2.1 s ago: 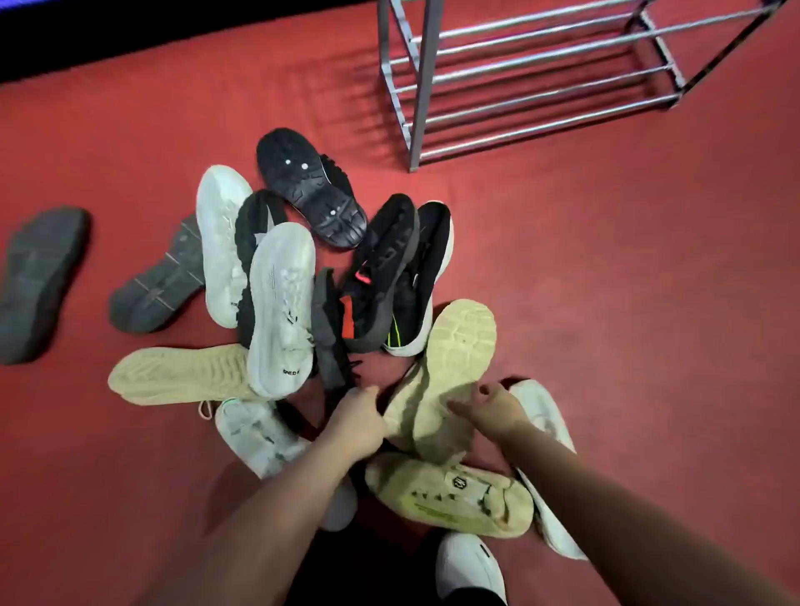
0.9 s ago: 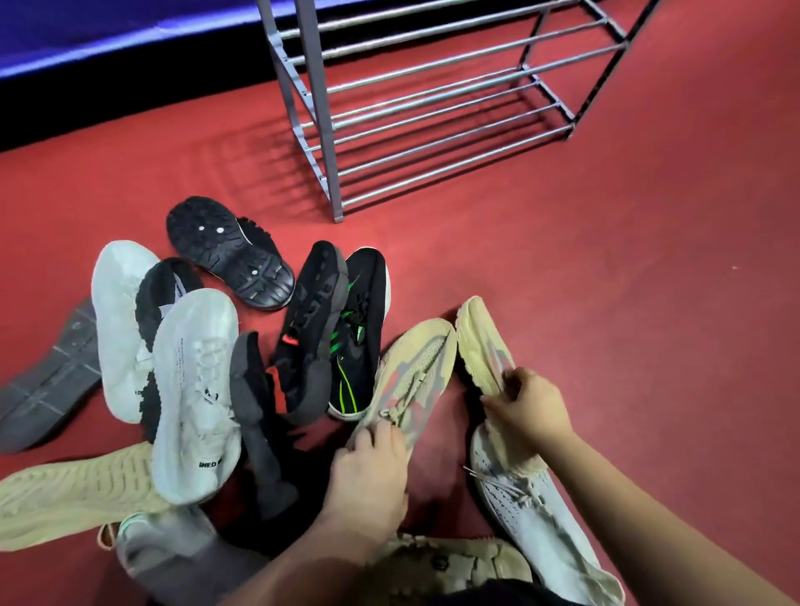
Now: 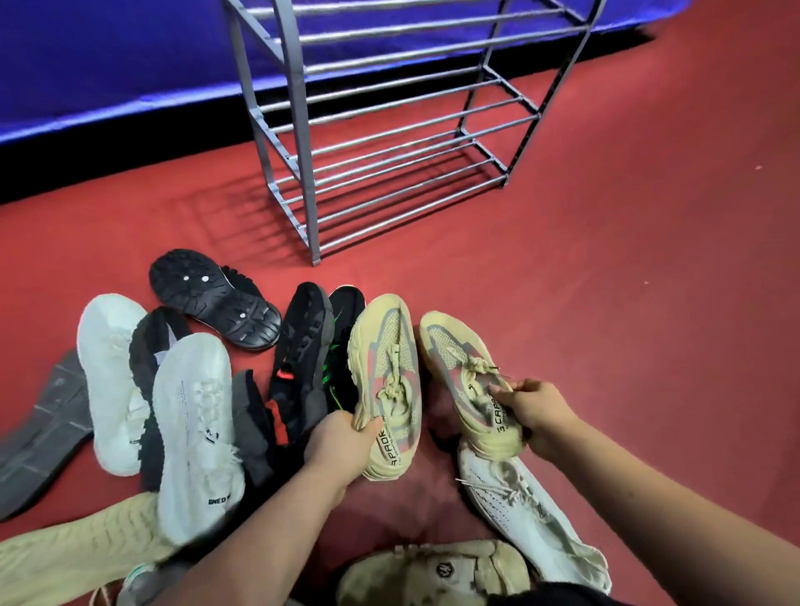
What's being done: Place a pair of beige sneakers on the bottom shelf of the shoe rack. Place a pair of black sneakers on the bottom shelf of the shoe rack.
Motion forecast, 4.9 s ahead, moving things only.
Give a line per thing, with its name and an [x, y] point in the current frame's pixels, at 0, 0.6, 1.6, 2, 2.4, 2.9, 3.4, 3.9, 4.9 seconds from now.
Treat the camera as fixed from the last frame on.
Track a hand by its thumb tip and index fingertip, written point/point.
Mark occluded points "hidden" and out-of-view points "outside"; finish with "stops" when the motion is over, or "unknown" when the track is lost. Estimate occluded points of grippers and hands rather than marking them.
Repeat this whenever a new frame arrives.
beige sneaker with pink and grey panels: [386, 385] [360, 279] [356, 215] [356, 212] [339, 206] [320, 196] stops
beige sneaker with pink and grey panels: [470, 384] [479, 250] [397, 205] [400, 200] [383, 181] [359, 182] [365, 177] [358, 182] [358, 182]
black sneaker with red tabs: [300, 360] [300, 360] [300, 360] [300, 360] [300, 360] [300, 360] [300, 360] [300, 360] [303, 343]
black sneaker with green stripes: [342, 344] [342, 344] [342, 344] [342, 344] [342, 344] [342, 344] [342, 344] [342, 344] [368, 316]
left hand: [380, 416]/[370, 440] [344, 297]/[336, 326] [354, 218]/[364, 232] [382, 236]/[376, 247] [358, 231]/[352, 244] [340, 221]/[332, 233] [346, 228]/[341, 242] [265, 308]/[269, 313] [303, 367]/[300, 374]
right hand: [485, 392]/[499, 393] [497, 258]/[508, 259] [414, 203]/[415, 212] [427, 222]/[421, 226] [409, 204]/[409, 202] [378, 201]/[391, 196] [383, 193]/[397, 198] [339, 265]/[352, 261] [375, 276]/[378, 279]

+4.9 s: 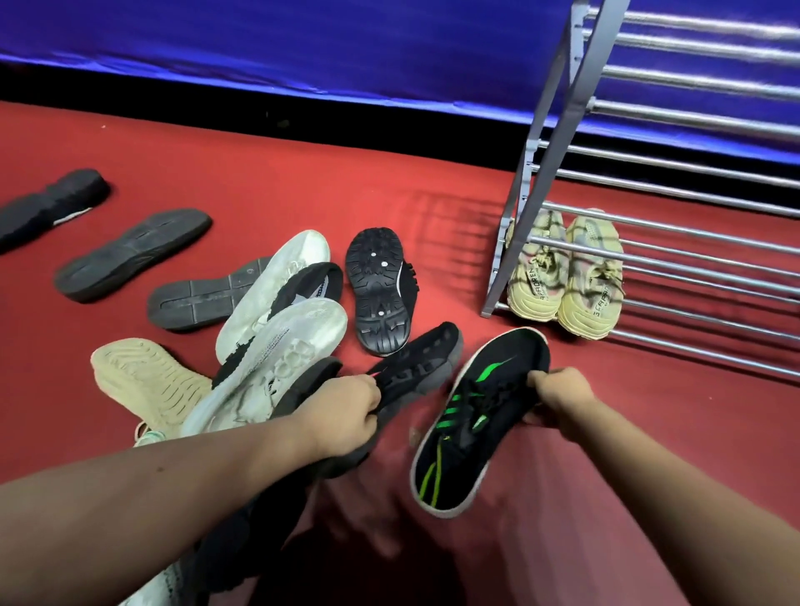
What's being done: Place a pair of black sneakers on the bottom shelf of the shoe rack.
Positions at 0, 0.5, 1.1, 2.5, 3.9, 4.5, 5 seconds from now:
black sneaker with red tabs: [398, 387] [442, 419] [442, 419] [442, 419] [485, 395] [641, 379] [664, 338]
black sneaker with red tabs: [269, 494] [269, 494] [307, 440] [413, 388] [566, 401] [717, 404] [739, 358]
black sneaker with green stripes: [478, 419] [541, 446] [563, 393] stops
left hand: [372, 410]/[359, 416] [385, 373]/[380, 374] [304, 393]/[293, 399] [379, 329]/[380, 334] [472, 431]/[466, 417] [630, 405]/[628, 393] [651, 362]/[642, 360]
right hand: [528, 382]/[529, 389] [539, 346]/[537, 355] [417, 378]/[422, 388] [442, 396]/[440, 387] [604, 430]/[596, 408] [766, 427]/[771, 418] [767, 359]/[792, 379]

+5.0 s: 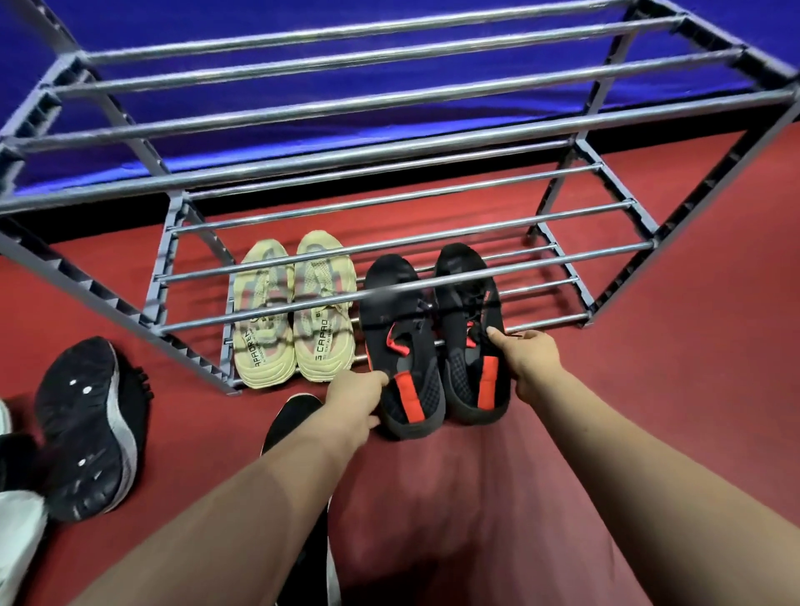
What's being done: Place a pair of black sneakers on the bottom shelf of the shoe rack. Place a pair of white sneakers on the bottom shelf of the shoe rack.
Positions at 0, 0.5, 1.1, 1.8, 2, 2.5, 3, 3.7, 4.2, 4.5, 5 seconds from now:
black sneaker with red tabs: [400, 346] [402, 346] [403, 347] [398, 353] [381, 379] [156, 525] [92, 603] outside stops
black sneaker with red tabs: [471, 334] [470, 333] [468, 334] [467, 346] [461, 380] [284, 517] [196, 559] [184, 600] stops
white sneaker with black lettering: [18, 537] [18, 537] [18, 537] [18, 537] [18, 537] [18, 537] [18, 537] [12, 605] outside outside outside
black sneaker with white pattern: [15, 460] [15, 460] [15, 460] [15, 460] [15, 460] [15, 460] [15, 460] [15, 460] [15, 460] [15, 460] [25, 525]
left hand: [388, 381]/[387, 378] [397, 403]/[394, 382] [417, 424]/[408, 410] [399, 436]/[390, 416] [364, 475]/[375, 450] outside outside outside outside outside outside
right hand: [485, 329]/[504, 343] [487, 368]/[487, 344] [473, 410]/[487, 380] [466, 425]/[480, 405] [463, 470]/[463, 436] outside/[271, 594] outside [82, 578]/[100, 584] [12, 575]/[17, 587] outside outside

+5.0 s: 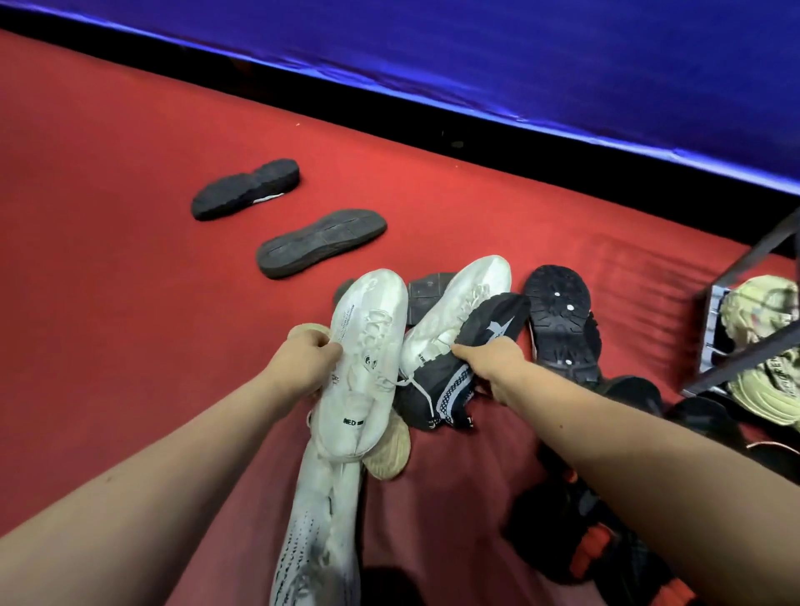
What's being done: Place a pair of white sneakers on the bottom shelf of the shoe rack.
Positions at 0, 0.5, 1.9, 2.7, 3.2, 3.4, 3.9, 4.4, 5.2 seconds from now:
white sneaker with black lettering: [361, 365] [361, 360] [500, 330] [790, 501] outside outside outside outside outside
white sneaker with black lettering: [458, 310] [458, 310] [608, 363] outside outside outside outside outside outside
black sneaker with white pattern: [460, 365] [477, 474] [432, 385] stops
left hand: [332, 352]/[338, 359] [338, 342]/[337, 354] [486, 325]/[497, 319] outside outside outside outside outside outside
right hand: [448, 347]/[462, 353] [449, 414]/[469, 428] [650, 416]/[681, 405] outside outside outside outside outside outside

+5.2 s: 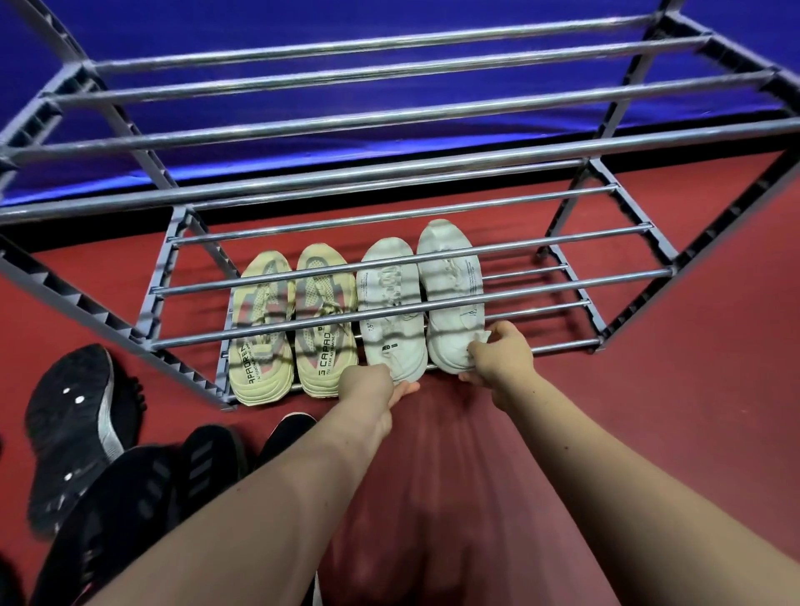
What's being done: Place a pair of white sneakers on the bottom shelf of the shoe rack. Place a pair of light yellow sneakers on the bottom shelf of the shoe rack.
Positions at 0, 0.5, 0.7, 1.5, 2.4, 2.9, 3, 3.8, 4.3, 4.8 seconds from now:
left hand: [385, 378]/[387, 371] [375, 370]/[372, 383] [347, 388]/[350, 399] outside outside outside outside outside outside outside
right hand: [477, 348]/[480, 344] [472, 337]/[487, 335] [418, 362]/[428, 363] outside outside outside outside outside outside outside

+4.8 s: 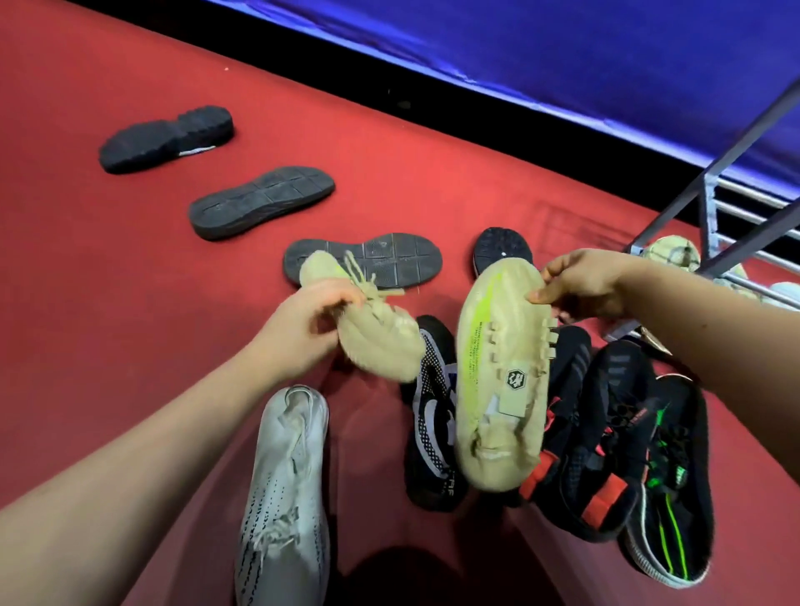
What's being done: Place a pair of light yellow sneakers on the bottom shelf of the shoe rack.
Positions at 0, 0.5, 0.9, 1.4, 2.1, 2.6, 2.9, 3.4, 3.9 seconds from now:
light yellow sneaker with tongue badge: [504, 374] [458, 381] [446, 381] [402, 369] [312, 327] [281, 317] [384, 274] [602, 292] [654, 359]
light yellow sneaker with laces: [362, 319] [323, 374] [323, 374] [323, 374] [336, 444] [359, 362] [509, 288] outside outside
left hand: [355, 332]/[368, 311] [259, 352]/[291, 333] [292, 355]/[304, 332] [377, 387]/[369, 379] [287, 353]/[287, 355] [255, 337]/[263, 339] [349, 294]/[351, 298] [546, 309]/[543, 309] [598, 374]/[603, 370]
right hand: [530, 306]/[546, 296] [481, 306]/[496, 297] [467, 304]/[481, 290] [426, 289]/[447, 277] [374, 381]/[382, 390] [413, 348]/[410, 351] [522, 316]/[538, 321] [677, 345]/[697, 355] [729, 419]/[766, 430]

